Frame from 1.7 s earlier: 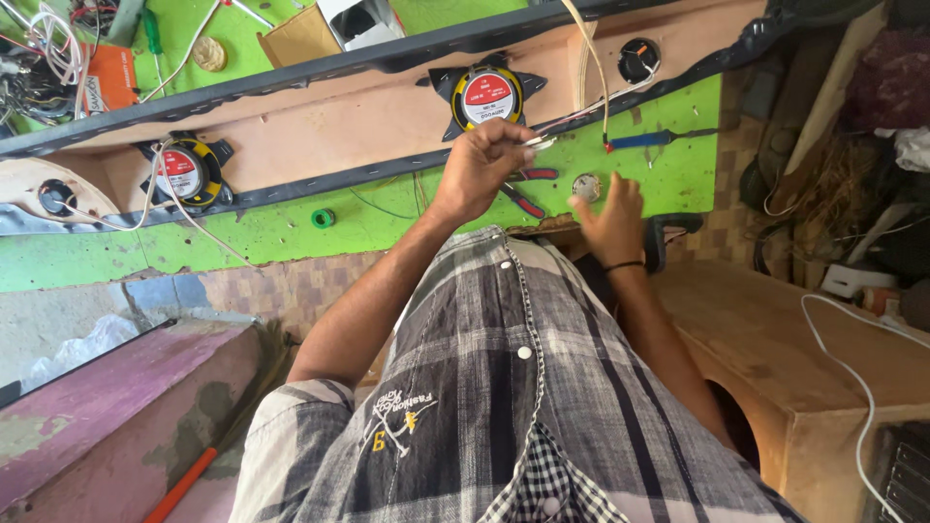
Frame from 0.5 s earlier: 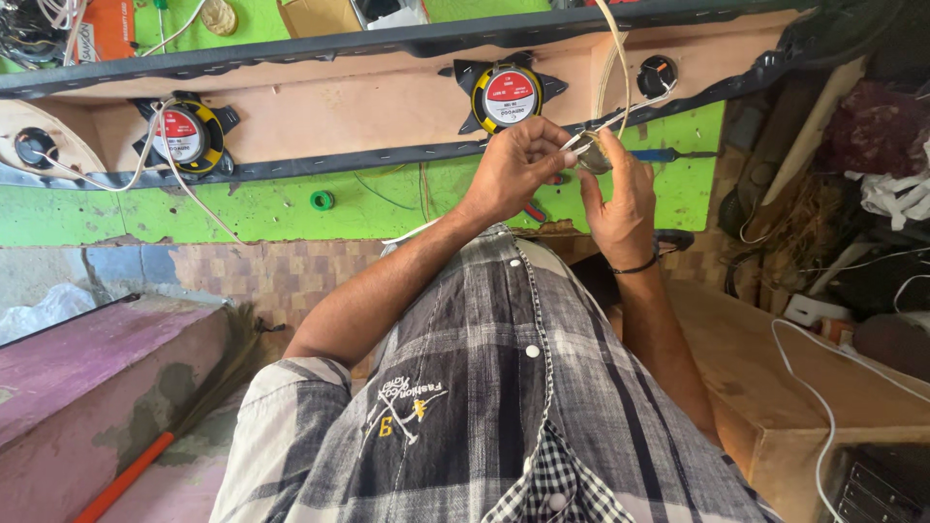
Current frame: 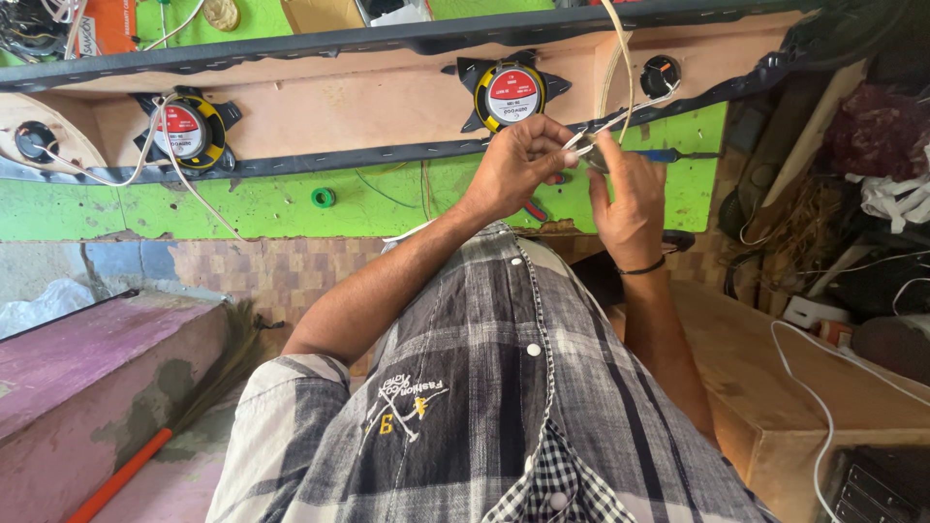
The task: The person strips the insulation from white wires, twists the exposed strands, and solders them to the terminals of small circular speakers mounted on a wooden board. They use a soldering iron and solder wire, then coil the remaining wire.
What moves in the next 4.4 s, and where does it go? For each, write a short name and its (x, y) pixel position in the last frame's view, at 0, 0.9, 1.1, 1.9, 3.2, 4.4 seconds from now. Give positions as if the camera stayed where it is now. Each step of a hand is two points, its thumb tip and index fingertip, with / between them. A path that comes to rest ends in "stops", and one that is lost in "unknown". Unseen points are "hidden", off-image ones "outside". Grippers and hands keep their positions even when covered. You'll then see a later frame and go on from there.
small round flux tin: (599, 155) (602, 152) (600, 201) stops
blue-handled soldering iron: (671, 155) (671, 155) (671, 155) (674, 156) (706, 179) (689, 162)
green solder wire spool: (323, 198) (323, 198) (323, 198) hidden (457, 214) (464, 218)
white speaker wire: (577, 144) (575, 152) (553, 150) (526, 188) stops
left hand: (574, 156)/(571, 147) (575, 158)/(563, 151) (555, 158)/(549, 141) (337, 195)/(326, 169) (500, 214)/(485, 223) (506, 223)/(492, 229)
right hand: (595, 172)/(611, 127) (595, 175)/(620, 133) (583, 208)/(614, 177) (633, 165)/(637, 154) (818, 154)/(801, 135) (787, 145)/(769, 130)

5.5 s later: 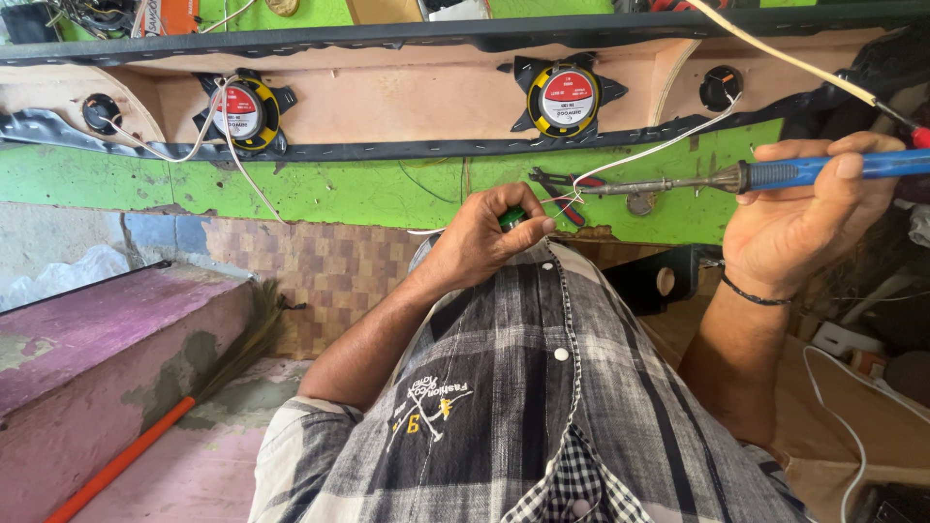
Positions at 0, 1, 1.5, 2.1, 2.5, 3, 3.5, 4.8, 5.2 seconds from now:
blue-handled soldering iron: (750, 176) (735, 184) (733, 183) (795, 181) (816, 185) (821, 146) (831, 112) (796, 97) (758, 79)
green solder wire spool: (511, 218) (511, 219) (497, 206) (411, 180) (367, 167) (367, 167) (367, 167) hidden hidden
white speaker wire: (574, 190) (574, 190) (574, 190) (574, 190) (570, 185) (564, 148) (596, 98) (584, 73) (552, 68)
left hand: (551, 226)/(536, 229) (551, 227)/(536, 231) (519, 207)/(513, 210) (404, 173)/(372, 152) (564, 210)/(602, 189) (550, 160)/(555, 150) (549, 94)/(554, 98) (532, 109)/(544, 81) (518, 104)/(528, 84)
right hand: (857, 164)/(836, 147) (836, 168)/(818, 154) (830, 166)/(815, 153) (899, 177)/(856, 172) (910, 199)/(851, 182) (929, 130)/(888, 125) outside/(895, 90) (911, 66)/(902, 51) (839, 62)/(839, 58)

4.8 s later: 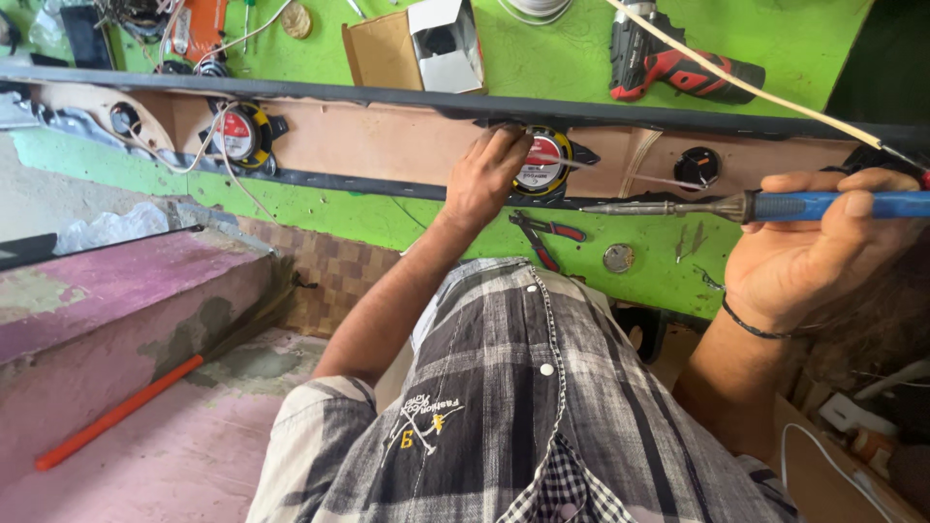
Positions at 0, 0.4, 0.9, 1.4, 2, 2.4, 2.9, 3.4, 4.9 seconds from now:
blue-handled soldering iron: (756, 206) (717, 183) (677, 180) (620, 164) (613, 157) (613, 156) (601, 166) (609, 162) (620, 180)
white speaker wire: (535, 157) (513, 146) stops
right hand: (866, 204)/(869, 181) (791, 186)/(802, 177) (724, 189)/(742, 179) (651, 182)/(671, 170) (642, 176)/(661, 163) (639, 176)/(655, 163) (624, 198)/(629, 193) (633, 189)/(639, 182) (638, 212)/(646, 210)

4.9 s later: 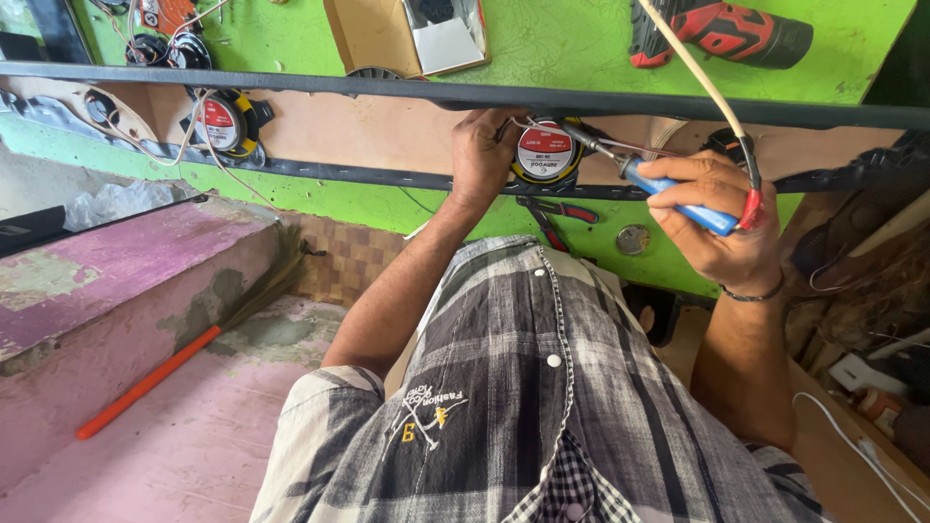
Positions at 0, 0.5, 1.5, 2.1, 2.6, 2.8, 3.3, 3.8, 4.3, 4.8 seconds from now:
blue-handled soldering iron: (635, 170) (721, 204) (694, 210) (719, 211) (730, 209) (718, 218) (719, 184) (720, 150) (780, 206) (763, 208)
green solder wire spool: hidden hidden hidden (348, 177) (358, 176) (358, 221) (458, 215) (463, 234) (470, 258) (477, 260)
left hand: (519, 121)/(522, 108) (518, 121)/(523, 107) (518, 115)/(521, 99) (467, 177)/(452, 181) (372, 170)/(349, 144) (371, 202)/(367, 188) (472, 200)/(489, 184) (505, 211)/(501, 212) (520, 234)/(511, 243) (523, 243)/(517, 245)
right hand: (654, 205)/(662, 204) (766, 231)/(793, 210) (736, 238)/(758, 223) (767, 239)/(787, 226) (796, 235)/(820, 208) (782, 240)/(807, 211) unknown

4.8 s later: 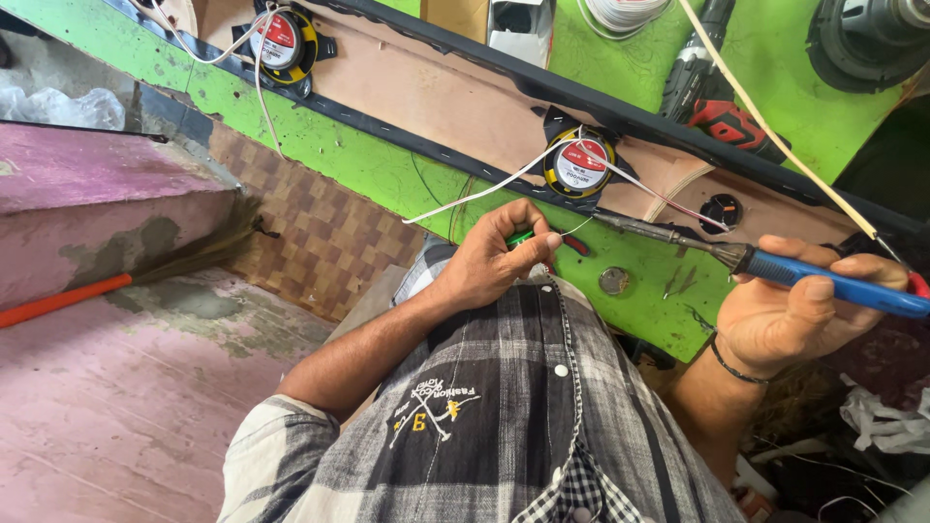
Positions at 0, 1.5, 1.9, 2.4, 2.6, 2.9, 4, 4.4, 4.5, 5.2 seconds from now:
blue-handled soldering iron: (754, 261) (743, 267) (737, 267) (737, 249) (734, 252) (735, 253) (744, 244) (745, 240) (746, 235) (699, 215)
green solder wire spool: (519, 238) (522, 238) (523, 237) (421, 175) (387, 154) stops
white speaker wire: (575, 139) (575, 139) (575, 139) (575, 139) (575, 139) (575, 139) (589, 155) (594, 152) (595, 152) (579, 159)
left hand: (554, 240)/(542, 244) (555, 240)/(544, 246) (560, 240)/(547, 245) (395, 150)/(370, 137) (405, 135)/(371, 120) (484, 172)/(481, 148) (562, 160)/(581, 141) (569, 156)/(584, 143) (568, 157)/(584, 140) (559, 156)/(577, 139)
right hand: (819, 279)/(853, 262) (811, 281)/(846, 261) (808, 282)/(841, 258) (785, 271)/(820, 263) (780, 277)/(812, 272) (785, 273)/(814, 270) (782, 263)/(820, 262) (780, 260)/(820, 255) (778, 253)/(815, 248) (702, 249)/(713, 241)

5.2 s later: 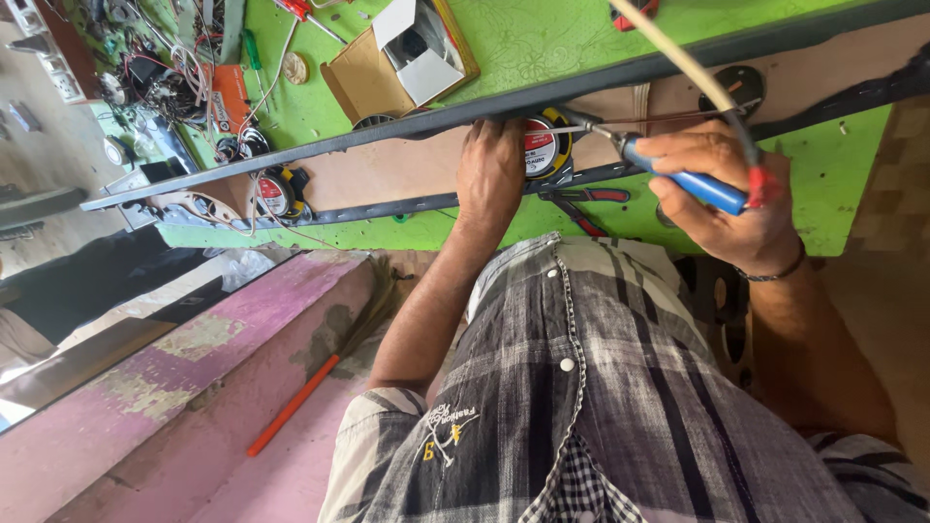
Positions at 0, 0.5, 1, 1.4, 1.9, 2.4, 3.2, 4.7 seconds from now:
blue-handled soldering iron: (634, 150) (614, 147) (612, 142) (612, 143) (609, 148) (608, 152) (622, 153) (655, 175)
left hand: (514, 138)/(521, 113) (515, 135)/(521, 110) (521, 129)/(519, 120) (517, 133)/(519, 123) (520, 129)/(520, 118) (518, 128)/(518, 117) (520, 125)/(519, 115) (528, 124)/(521, 117)
right hand: (656, 181)/(663, 168) (638, 176)/(640, 166) (634, 171)/(635, 160) (633, 172)/(632, 160) (626, 187)/(623, 174) (622, 200)/(618, 184) (635, 180)/(639, 181) (695, 193)/(705, 173)

